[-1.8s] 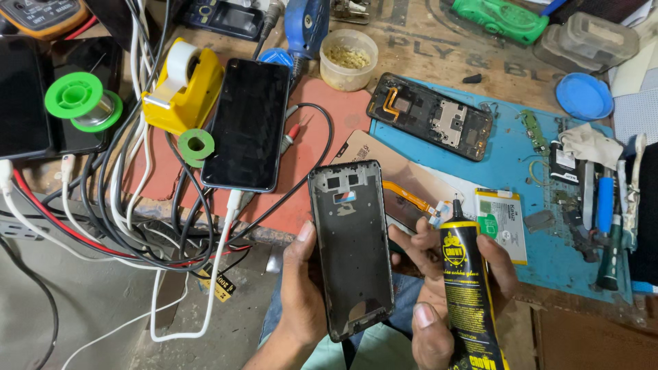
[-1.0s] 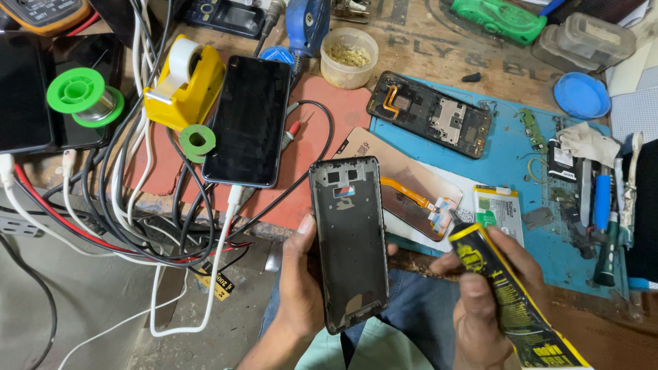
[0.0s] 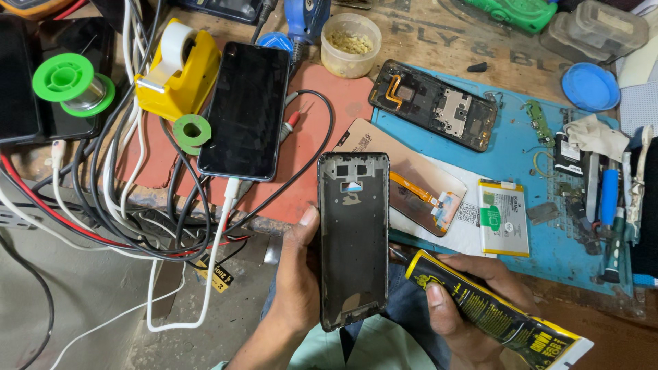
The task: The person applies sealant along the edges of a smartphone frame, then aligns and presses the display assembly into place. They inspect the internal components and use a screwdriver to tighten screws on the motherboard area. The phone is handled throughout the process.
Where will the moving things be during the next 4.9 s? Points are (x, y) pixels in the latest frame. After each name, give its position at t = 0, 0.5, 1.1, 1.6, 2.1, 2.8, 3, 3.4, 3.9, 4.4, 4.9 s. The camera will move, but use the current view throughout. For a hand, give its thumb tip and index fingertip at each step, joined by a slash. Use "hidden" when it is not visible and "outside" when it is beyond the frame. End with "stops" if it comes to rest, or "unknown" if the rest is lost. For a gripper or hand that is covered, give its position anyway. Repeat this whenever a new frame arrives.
black and yellow glue tube: (487, 308) (489, 310) (492, 314) (494, 319) (494, 323) (497, 327) (498, 328) (498, 331) (498, 334) (499, 338) (493, 345)
left hand: (306, 212)/(362, 210) (304, 209)/(371, 209) (305, 209)/(375, 210) (305, 208)/(377, 213) (304, 208)/(373, 210) (304, 207)/(373, 208) (304, 207)/(372, 210) (303, 207)/(373, 211) (301, 207)/(370, 208) stops
right hand: (437, 288)/(451, 262) (438, 290)/(453, 263) (437, 298)/(452, 267) (438, 305)/(448, 275) (441, 307)/(449, 278) (442, 311)/(449, 283) (440, 308)/(448, 282) (441, 312)/(447, 287) (440, 317)/(448, 293) (435, 322)/(445, 299) (435, 333)/(443, 308)

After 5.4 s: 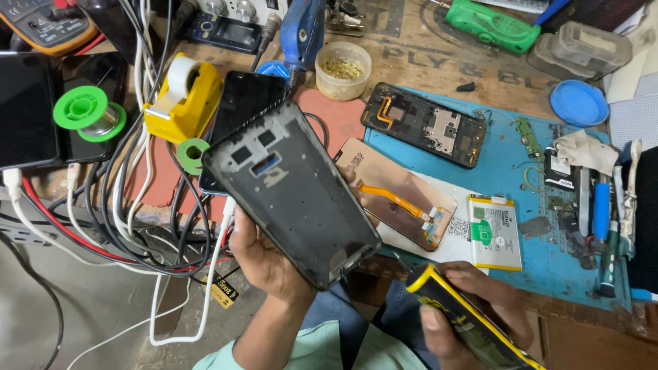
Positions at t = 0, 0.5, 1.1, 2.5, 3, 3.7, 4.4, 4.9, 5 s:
black smartphone frame: (294, 195) (289, 192) (291, 192) (293, 190) (279, 193) stops
black and yellow glue tube: (471, 324) (437, 314) (432, 310) (444, 306) (476, 286) (419, 296) (511, 318) outside outside
left hand: (233, 206)/(305, 159) (233, 218)/(256, 174) (233, 220)/(259, 178) (237, 223)/(263, 180) (222, 214)/(267, 161) (215, 214)/(252, 152) (210, 220)/(256, 151) (217, 215)/(265, 146) (220, 214)/(269, 144)
right hand: (436, 310)/(460, 278) (410, 303)/(432, 282) (405, 304)/(430, 273) (416, 296)/(444, 269) (469, 293)/(525, 244) (390, 304)/(463, 255) (466, 305)/(525, 283) (640, 341)/(641, 257) outside

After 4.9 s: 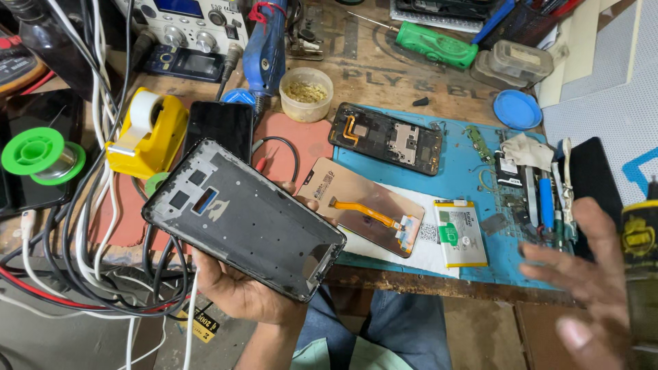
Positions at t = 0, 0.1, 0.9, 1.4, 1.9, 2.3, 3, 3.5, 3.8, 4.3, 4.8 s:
black smartphone frame: (247, 220) (249, 221) (257, 214) (251, 216) (250, 216) (261, 227) (313, 238) (372, 273) (391, 290) (364, 289) (333, 263)
black and yellow glue tube: (644, 262) (653, 219) (565, 78) (547, 86) (557, 86) stops
left hand: (191, 248)/(236, 175) (195, 246)/(239, 173) (201, 251)/(232, 215) (197, 248)/(226, 205) (184, 232)/(248, 179) (201, 230)/(265, 187) (303, 289)/(285, 216) (349, 322)/(320, 245) (312, 277)/(358, 248) (309, 259)/(383, 253) (278, 231)/(363, 223)
right hand: (582, 313)/(572, 241) (606, 258)/(595, 215) (582, 70)/(587, 55) (563, 73)/(559, 41) (476, 356)/(549, 319) (457, 346)/(531, 331) (472, 334)/(416, 278) (559, 263)/(405, 228) (599, 279)/(417, 230) (586, 311)/(466, 244) (497, 249)/(471, 245)

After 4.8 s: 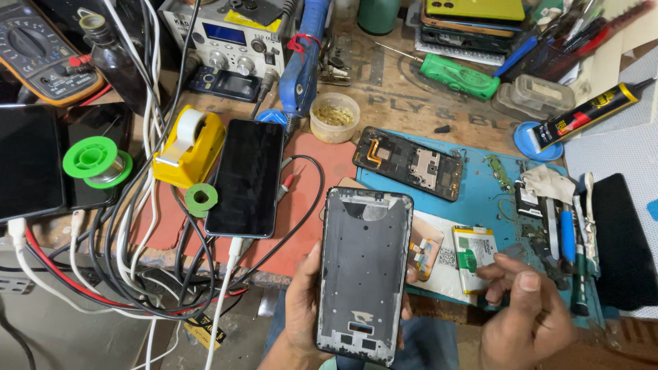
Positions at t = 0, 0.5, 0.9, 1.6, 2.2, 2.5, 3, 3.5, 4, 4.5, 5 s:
black smartphone frame: (364, 275) (360, 278) (360, 276) (363, 251) (364, 267) (349, 236) (345, 226) (349, 220) (348, 224) (350, 240) (345, 237)
left hand: (314, 242)/(393, 238) (315, 242)/(389, 232) (312, 250)/(374, 227) (315, 231)/(387, 218) (306, 248)/(399, 237) (294, 232)/(351, 209) (297, 219)/(352, 194) (300, 208)/(362, 193) (297, 210)/(357, 196) (300, 211)/(372, 204) (299, 212)/(368, 205)
right hand: (526, 271)/(498, 265) (515, 274)/(501, 268) (504, 277)/(492, 275) (509, 270)/(493, 277) (518, 276)/(498, 277) (519, 273)/(499, 275) (543, 292)/(511, 281) (551, 296)/(516, 294) (547, 289)/(519, 292) (534, 287)/(512, 293) (553, 299)/(526, 282)

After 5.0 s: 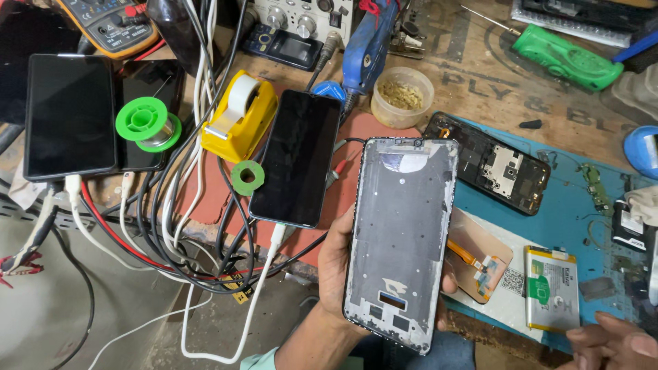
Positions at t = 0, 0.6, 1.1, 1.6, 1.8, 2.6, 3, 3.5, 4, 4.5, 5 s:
black smartphone frame: (401, 242) (400, 245) (411, 244) (412, 239) (411, 237) (415, 251) (415, 252) (403, 255) (383, 245) (366, 244) (368, 241)
display assembly with orange flex cable: (477, 257) (477, 257) (477, 257) (477, 257) (477, 257) (477, 257) (477, 257) (477, 257) (477, 257) (477, 257) (459, 230)
left hand: (352, 205)/(434, 210) (351, 211)/(436, 213) (356, 207)/(440, 208) (358, 208)/(435, 202) (357, 210)/(430, 202) (356, 216)/(443, 205) (358, 217)/(445, 206) (354, 214)/(448, 224) (337, 216)/(423, 219) (319, 223)/(408, 214) (316, 226)/(404, 213)
right hand: (628, 327)/(595, 301) (625, 328)/(593, 305) (621, 324)/(589, 300) (630, 338)/(605, 308) (633, 342)/(607, 308) (632, 339)/(599, 309) (629, 340)/(596, 306) (610, 345)/(604, 327) (621, 354)/(600, 340) (572, 357)/(595, 333) (461, 273)/(506, 206)

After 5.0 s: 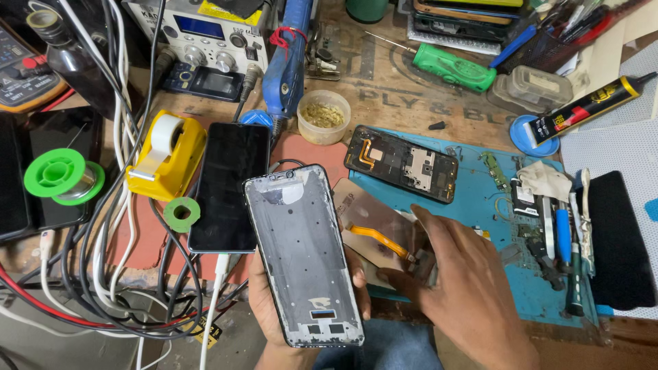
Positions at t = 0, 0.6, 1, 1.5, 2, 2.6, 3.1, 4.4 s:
black smartphone frame: (304, 256) (308, 260) (323, 249) (323, 250) (336, 254) (356, 259) (376, 271) (359, 256)
display assembly with orange flex cable: (382, 232) (394, 243) (520, 234) (577, 269) (454, 296) (432, 281) (400, 288) (343, 287)
left hand: (252, 250)/(334, 224) (257, 250)/(343, 226) (267, 237)/(345, 209) (268, 257)/(324, 201) (310, 294)/(329, 214) (342, 301)/(350, 222) (368, 298)/(348, 216) (333, 251)/(337, 192)
right hand: (393, 272)/(420, 206) (399, 257)/(412, 240) (570, 261)/(509, 220) (587, 241)/(535, 223) (521, 270)/(472, 280) (445, 336)/(471, 254) (428, 315)/(436, 227) (376, 272)/(388, 219)

